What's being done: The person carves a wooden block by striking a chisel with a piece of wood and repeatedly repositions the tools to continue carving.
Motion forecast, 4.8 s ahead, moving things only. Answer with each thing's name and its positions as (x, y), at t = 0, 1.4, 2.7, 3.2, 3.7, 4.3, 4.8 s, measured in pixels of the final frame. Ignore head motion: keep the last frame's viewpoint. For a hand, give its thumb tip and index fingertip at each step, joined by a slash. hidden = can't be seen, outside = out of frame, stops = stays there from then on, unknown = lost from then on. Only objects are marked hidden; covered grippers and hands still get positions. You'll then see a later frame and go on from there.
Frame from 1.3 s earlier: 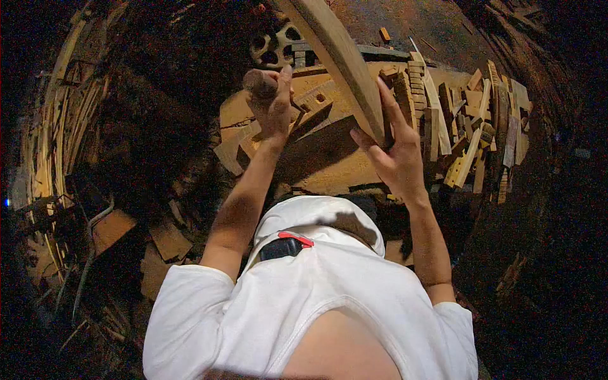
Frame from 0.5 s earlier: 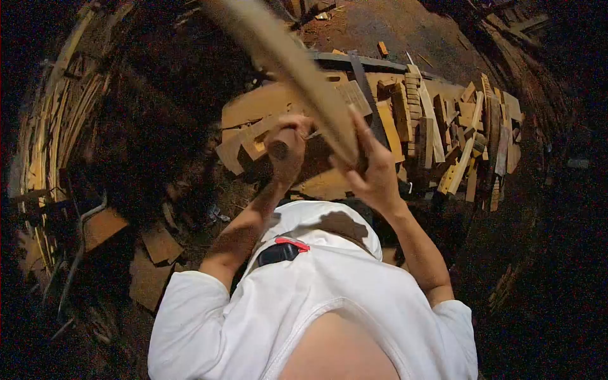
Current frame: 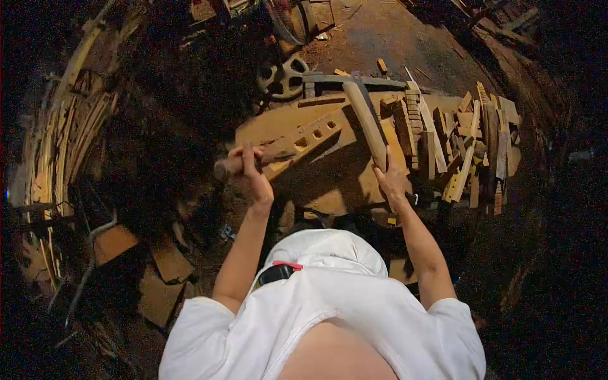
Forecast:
wooden-handled chisel: (249, 161) (238, 200) (306, 113) (312, 106) (328, 110) hidden hidden
long wooden striking stick: (374, 141) (375, 122) (380, 138) (383, 137) (387, 140) (369, 107) (375, 112)
wooden block with square holes: (300, 144) (339, 132) (326, 137) stops
left hand: (250, 147)/(249, 153) (212, 188)/(214, 194) (316, 96)/(312, 102) (327, 90)/(322, 95) (351, 101)/(341, 101) (344, 121)/(336, 112) (328, 116)/(325, 110)
right hand: (373, 168)/(388, 145) (343, 160)/(341, 150) (378, 167)/(394, 139) (381, 165)/(398, 136) (388, 169)/(397, 137) (384, 131)/(389, 85) (388, 150)/(397, 107)

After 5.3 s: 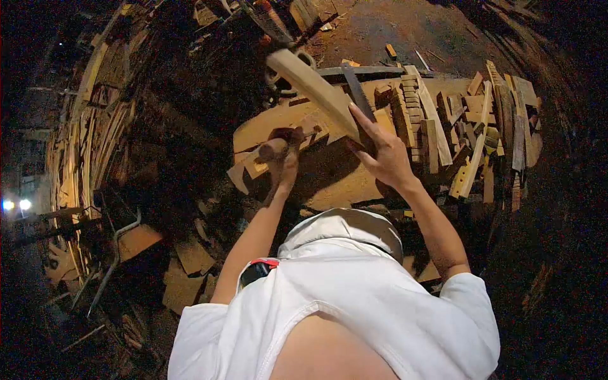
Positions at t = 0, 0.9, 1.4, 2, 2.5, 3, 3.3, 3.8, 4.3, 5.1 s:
wooden-handled chisel: (282, 145) (276, 131) (287, 116) (275, 133) (268, 132) (279, 104) (287, 104) (288, 93) (290, 89) (263, 109)
long wooden striking stick: (340, 112) (357, 125) (331, 89) (313, 105) (366, 107) (369, 110) (364, 108) (306, 70) (295, 62) (357, 133)
wooden block with square holes: (280, 152) (280, 152) (280, 152) (280, 152) (280, 152) (280, 152) (280, 152) (280, 152) (280, 152) (292, 152)
left hand: (291, 136)/(288, 131) (284, 117)/(283, 118) (307, 108)/(303, 107) (286, 129)/(286, 120) (265, 123)/(255, 122) (290, 103)/(283, 94) (297, 103)/(291, 92) (301, 89)/(297, 82) (302, 88)/(299, 83) (267, 101)/(263, 103)
right hand: (358, 150)/(355, 106) (368, 154)/(368, 118) (342, 130)/(349, 73) (331, 139)/(326, 94) (369, 136)/(378, 96) (376, 141)/(383, 98) (373, 139)/(377, 95) (311, 93)/(305, 46) (304, 90)/(287, 49) (359, 149)/(359, 119)

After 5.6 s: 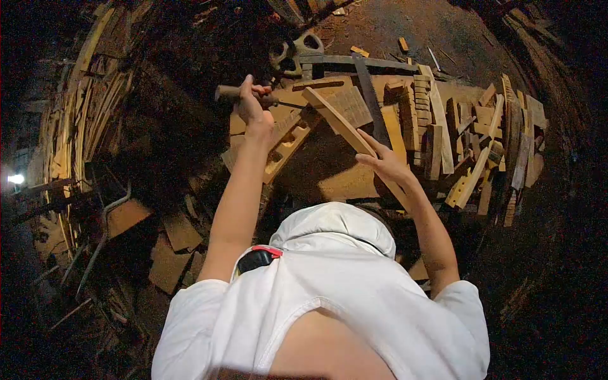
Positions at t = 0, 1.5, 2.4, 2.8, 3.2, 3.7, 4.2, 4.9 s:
wooden-handled chisel: (260, 98) (294, 116) (283, 128) (278, 133) (267, 126) (273, 90) (295, 74) (325, 71)
long wooden striking stick: (358, 142) (367, 115) (289, 140) (356, 120) (355, 130) (364, 126) (366, 125) (379, 88)
wooden block with square holes: (288, 146) (294, 134) stops
left hand: (247, 75)/(250, 86) (310, 117)/(311, 117) (300, 133)/(308, 115) (294, 119)/(291, 120) (247, 116)/(250, 114) (244, 60)/(244, 65) (288, 46)/(297, 62) (346, 64)/(341, 65)
right hand: (355, 158)/(359, 129) (367, 144)/(375, 107) (310, 172)/(292, 127) (357, 148)/(366, 106) (357, 155)/(365, 120) (364, 152)/(374, 117) (365, 149)/(375, 118) (381, 124)/(393, 80)

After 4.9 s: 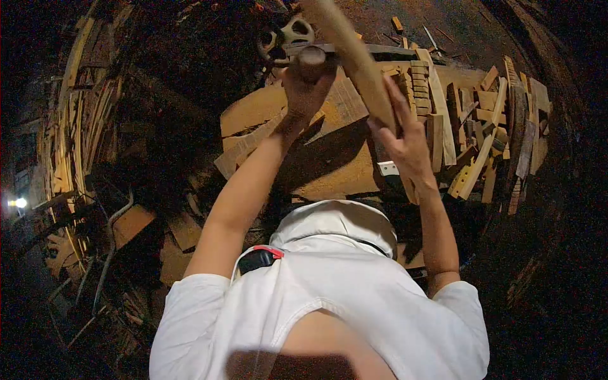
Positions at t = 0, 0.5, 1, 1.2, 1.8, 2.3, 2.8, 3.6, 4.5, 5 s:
wooden-handled chisel: (311, 72) (332, 64) (332, 62) (295, 70) (258, 90) (270, 83) (280, 81) (273, 72) (252, 96) (244, 102)
long wooden striking stick: (372, 87) (406, 78) (371, 76) (397, 89) (389, 102) (387, 105) (285, 61) (287, 60) (355, 134) (366, 138)
wooden block with square holes: (290, 133) (290, 133) (290, 133) (290, 133) (290, 133) (290, 133) (290, 133) (290, 133) (296, 151) (299, 145)
left hand: (333, 62)/(329, 63) (352, 65)/(350, 56) (361, 65)/(349, 49) (307, 48)/(305, 51) (232, 64)/(247, 75) (265, 60)/(268, 69) (287, 63)/(272, 60) (281, 68)/(259, 65) (228, 75)/(227, 89) (214, 82)/(216, 92)
right hand: (376, 126)/(388, 78) (392, 97)/(404, 39) (377, 114)/(379, 61) (391, 114)/(409, 66) (381, 126)/(403, 87) (381, 126)/(400, 85) (292, 72)/(285, 16) (302, 92)/(283, 46) (361, 157)/(364, 122) (363, 155)/(371, 122)

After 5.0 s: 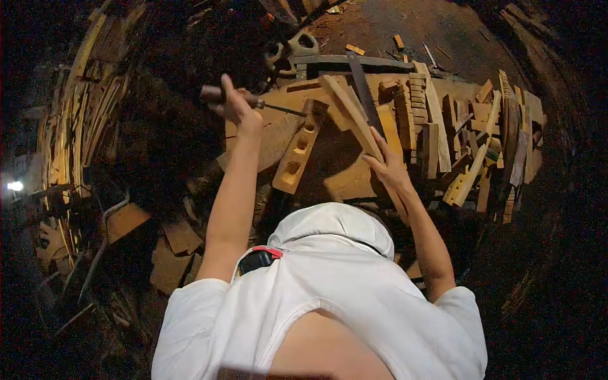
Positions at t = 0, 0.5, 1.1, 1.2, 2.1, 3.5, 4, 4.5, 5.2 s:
wooden-handled chisel: (252, 102) (315, 90) (266, 139) (272, 133) (298, 75) (323, 97) (341, 110) (360, 123) (279, 83)
long wooden striking stick: (366, 141) (373, 140) (372, 131) (374, 133) (374, 135) (377, 88) (339, 110) (458, 108) (458, 247)
wooden block with square holes: (301, 146) (300, 150) (308, 120) (308, 119) (286, 131) stops
left hand: (226, 79)/(225, 90) (333, 107)/(316, 71) (294, 139)/(292, 116) (293, 135)/(292, 112) (304, 56)/(306, 60) (341, 86)/(332, 86) (376, 119)/(367, 100) (378, 120)/(364, 115) (281, 71)/(286, 84)
right hand: (363, 157)/(371, 126) (370, 159)/(381, 130) (369, 154)/(384, 124) (371, 155)/(386, 125) (372, 156)/(384, 129) (373, 124)/(394, 72) (361, 154)/(369, 106) (449, 137)/(439, 118) (568, 227)/(581, 210)

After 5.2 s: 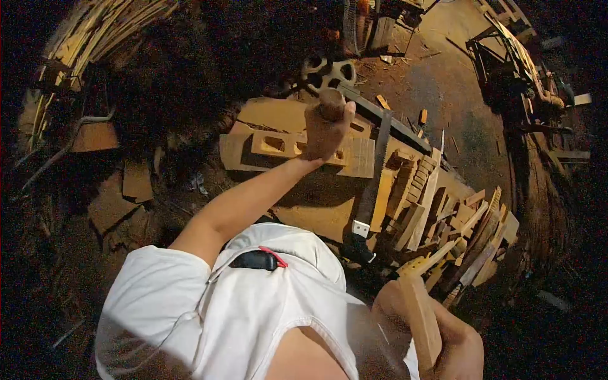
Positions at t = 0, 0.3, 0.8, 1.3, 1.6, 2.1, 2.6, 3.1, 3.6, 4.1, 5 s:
wooden-handled chisel: (331, 110) (343, 118) (348, 126) (358, 142) (356, 134) (340, 124) (343, 128) (332, 131) (350, 137) (352, 140) (354, 147)
long wooden striking stick: (422, 323) (437, 314) (437, 314) (433, 327) (421, 344) (420, 352) (492, 275) (407, 187) (393, 157) (396, 182) (416, 203)
left hand: (340, 101)/(335, 114) (366, 115)/(357, 117) (362, 126)/(359, 123) (374, 140)/(366, 137) (373, 141)/(369, 128) (363, 128)/(361, 128) (355, 142)/(352, 125) (347, 165)/(357, 142) (335, 136)/(355, 133) (383, 178)/(383, 165) (378, 154)/(373, 150)
right hand: (506, 334)/(520, 326) (512, 322)/(525, 318) (521, 318)/(532, 323) (522, 341)/(526, 358) (511, 364)/outside outside (491, 298)/(500, 253) (394, 223)/(418, 194) (378, 204)/(416, 167) (381, 227)/(412, 204) (385, 232)/(424, 221)

